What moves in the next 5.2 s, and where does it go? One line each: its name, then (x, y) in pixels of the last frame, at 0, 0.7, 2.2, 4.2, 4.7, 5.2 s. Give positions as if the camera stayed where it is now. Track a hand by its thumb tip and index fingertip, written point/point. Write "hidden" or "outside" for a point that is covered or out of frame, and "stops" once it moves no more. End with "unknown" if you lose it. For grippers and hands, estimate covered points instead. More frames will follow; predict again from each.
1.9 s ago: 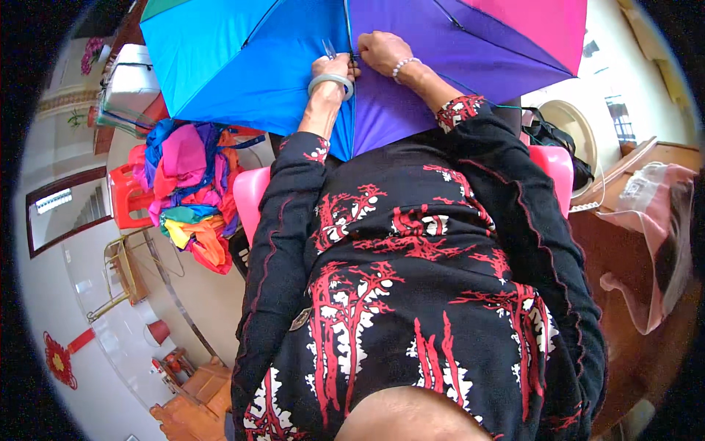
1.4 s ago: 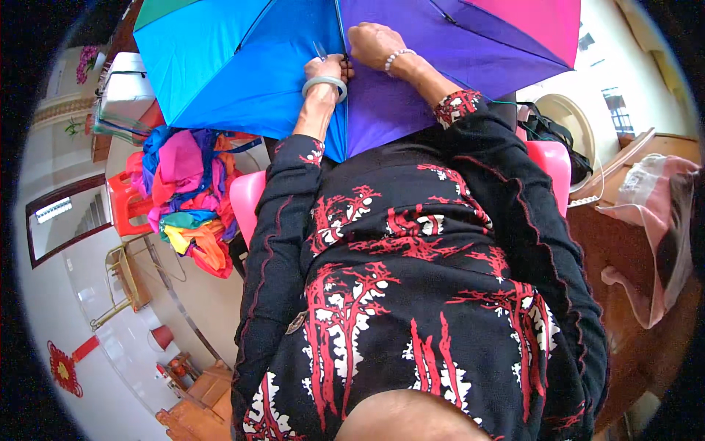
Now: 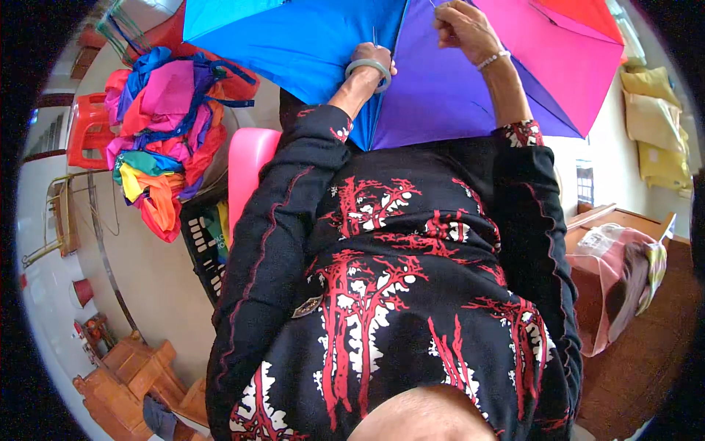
small metal thread snips: (374, 41) (396, 38) hidden (377, 42) (375, 39) (374, 37)
sewing needle with thread: (433, 6) (555, 17) (600, 66) hidden hidden hidden
left hand: (386, 50)/(392, 58) (391, 50)/(389, 54) (446, 86)/(444, 81) (380, 47)/(371, 48) (402, 50)/(391, 57) (395, 55)/(387, 54)
right hand: (446, 5)/(442, 11) (566, 29)/(556, 24) (627, 60)/(620, 53) unknown

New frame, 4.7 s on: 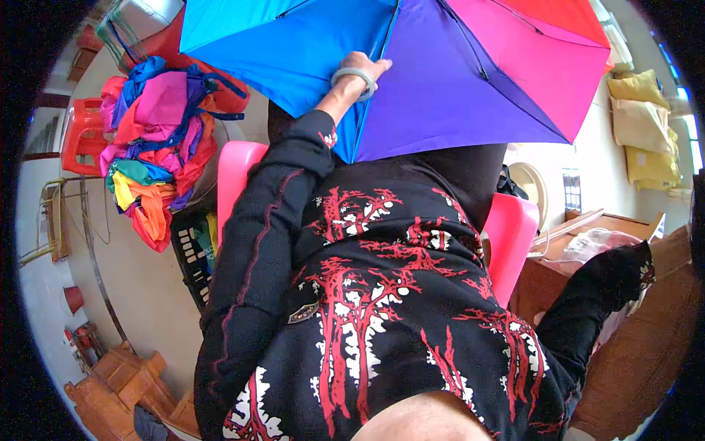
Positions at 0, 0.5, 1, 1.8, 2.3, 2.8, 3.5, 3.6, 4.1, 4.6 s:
rainbow umbrella: (392, 46) (386, 43) (382, 44) (381, 50) (384, 52) (384, 51) (378, 49) (378, 49) (382, 49) (385, 50)
small metal thread snips: (356, 56) (355, 54) (354, 51) (351, 55) (354, 56) (346, 56) (341, 56) (342, 55) (354, 56) (356, 55)
sewing needle with thread: hidden hidden (398, 53) (377, 69) (376, 64) (383, 70) stops
left hand: (382, 66)/(371, 73) (375, 71)/(368, 71) (366, 60)/(366, 69) (365, 63)/(367, 70) (372, 62)/(372, 67) (360, 60)/(365, 69) (354, 59)/(358, 66) (356, 60)/(358, 66) (368, 62)/(368, 67) (371, 62)/(373, 67)

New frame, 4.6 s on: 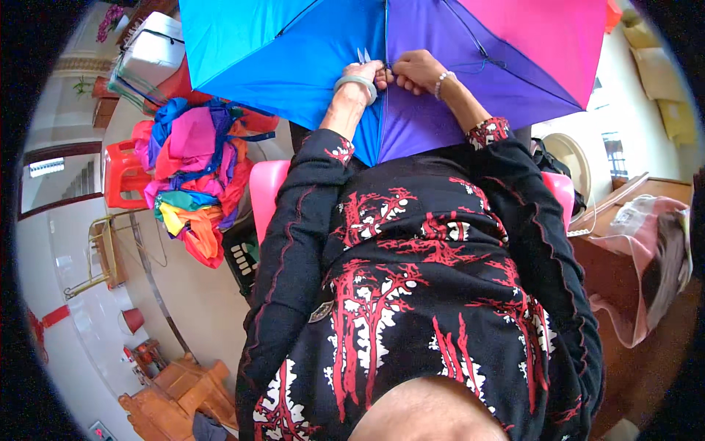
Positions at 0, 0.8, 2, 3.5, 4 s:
rainbow umbrella: (389, 47) (396, 39) (394, 41) outside outside
small metal thread snips: (365, 58) (368, 56) (381, 52) hidden hidden
sewing needle with thread: (390, 69) (393, 73) (404, 58) hidden hidden
right hand: (396, 67)/(397, 75) (397, 61)/(397, 66) (410, 57)/(412, 58) (423, 54)/(426, 56) (416, 49)/(417, 50)

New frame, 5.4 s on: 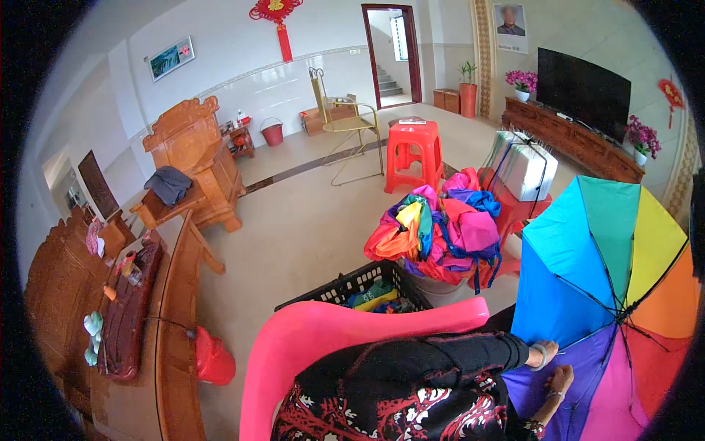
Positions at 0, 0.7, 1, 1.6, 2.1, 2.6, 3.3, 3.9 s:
rainbow umbrella: (611, 320) (612, 316) (603, 329) (567, 354) stops
sewing needle with thread: hidden hidden hidden (554, 366) (564, 357) (585, 348) (615, 372) hidden
left hand: (549, 351)/(547, 351) (551, 349)/(550, 348) (538, 363)/(541, 358) stops
right hand: (558, 367)/(558, 369) (562, 364)/(562, 365) (553, 371)/(553, 374) (556, 370)/(555, 370) (566, 361)/(565, 363) (584, 356)/(581, 356) (615, 379)/(612, 379) unknown

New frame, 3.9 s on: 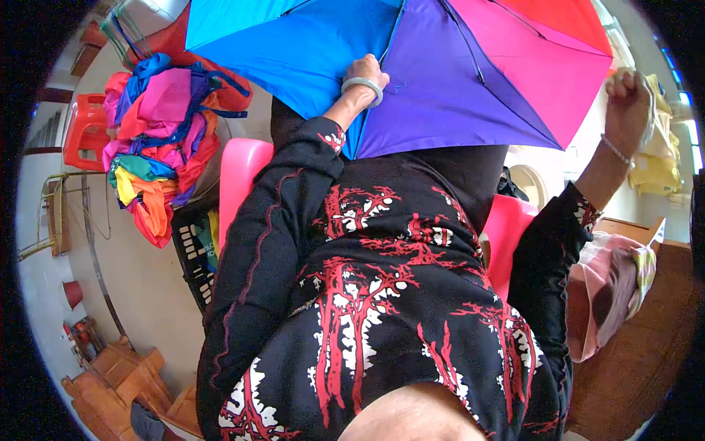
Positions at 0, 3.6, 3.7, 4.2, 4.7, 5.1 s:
small metal thread snips: hidden hidden hidden (367, 51) (352, 43) (354, 44)
sewing needle with thread: (608, 74) hidden hidden hidden (402, 60) (393, 59)
left hand: (379, 75)/(372, 67) (402, 68)/(397, 63) (404, 70)/(398, 67) (380, 59)/(377, 62) (373, 46)/(373, 52) (375, 47)/(375, 54)

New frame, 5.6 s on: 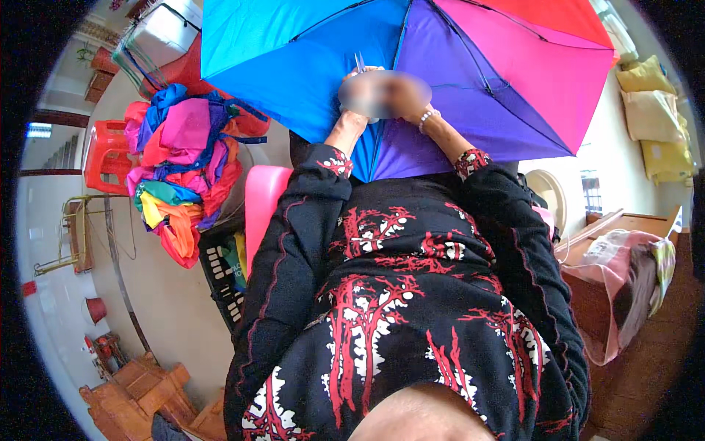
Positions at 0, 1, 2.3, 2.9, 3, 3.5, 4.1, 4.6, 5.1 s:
small metal thread snips: (360, 64) (377, 71) (370, 71) (382, 70) (382, 71) (374, 67) (364, 63) (355, 66) (354, 68)
sewing needle with thread: (428, 62) (493, 37) (413, 61) (425, 70) (417, 71) (450, 44) (440, 46) (381, 74) (378, 81)
left hand: (382, 69)/(382, 74) (381, 77)/(380, 83) (377, 79)/(376, 84) (390, 83)/(387, 85) (383, 87)/(378, 86) (397, 79)/(389, 73) (384, 67)/(383, 73) (373, 65)/(374, 72) (373, 66)/(374, 74)
right hand: (388, 93)/(386, 84) (500, 30)/(496, 28) (417, 76)/(417, 73) (426, 77)/(431, 77) (420, 79)/(424, 78) (455, 41)/(460, 44) (444, 48)/(446, 51) (392, 85)/(389, 80) (381, 89)/(380, 85)

